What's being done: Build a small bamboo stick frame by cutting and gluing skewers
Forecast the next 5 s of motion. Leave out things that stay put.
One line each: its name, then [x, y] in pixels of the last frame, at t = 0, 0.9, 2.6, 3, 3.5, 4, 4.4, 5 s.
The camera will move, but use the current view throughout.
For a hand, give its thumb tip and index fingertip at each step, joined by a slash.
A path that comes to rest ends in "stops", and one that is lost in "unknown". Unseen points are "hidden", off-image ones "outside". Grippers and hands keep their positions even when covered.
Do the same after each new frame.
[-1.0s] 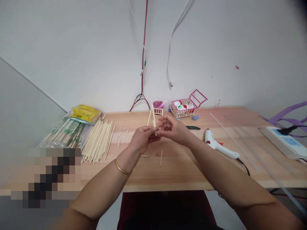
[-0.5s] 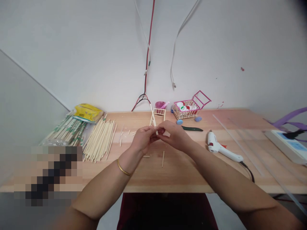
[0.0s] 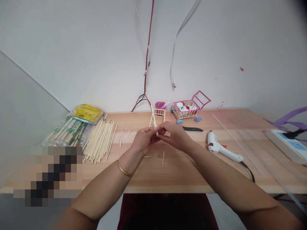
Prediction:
black-handled cutters: [191, 129] [191, 129] [187, 128] [171, 126] [165, 126] [166, 125] [166, 127] [167, 127]
long bamboo skewer: [154, 119] [166, 121] [153, 119] [153, 115] [162, 116] [164, 116] [168, 119] [172, 119]
left hand: [160, 128]/[159, 131] [167, 134]/[167, 135] [154, 125]/[156, 128] [152, 125]/[155, 125] [153, 126]/[155, 126] [153, 126]/[155, 124] [154, 127]/[158, 124] [156, 129]/[159, 128]
right hand: [159, 135]/[159, 132] [162, 131]/[165, 134] [187, 133]/[187, 130] [175, 138]/[165, 123] [169, 139]/[161, 121] [169, 138]/[162, 122] [168, 137]/[161, 125] [168, 135]/[159, 122]

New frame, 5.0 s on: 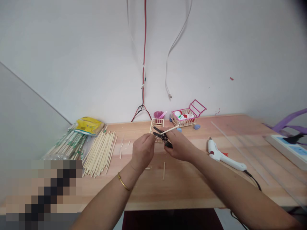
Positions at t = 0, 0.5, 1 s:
black-handled cutters: [165, 138] [168, 141] [167, 145]
long bamboo skewer: [169, 130] [161, 136] [161, 136]
left hand: [154, 140]/[158, 138] [148, 133]/[145, 132] [156, 144]/[155, 127]
right hand: [167, 145]/[158, 132] [169, 147]/[164, 146] [166, 153]/[158, 150]

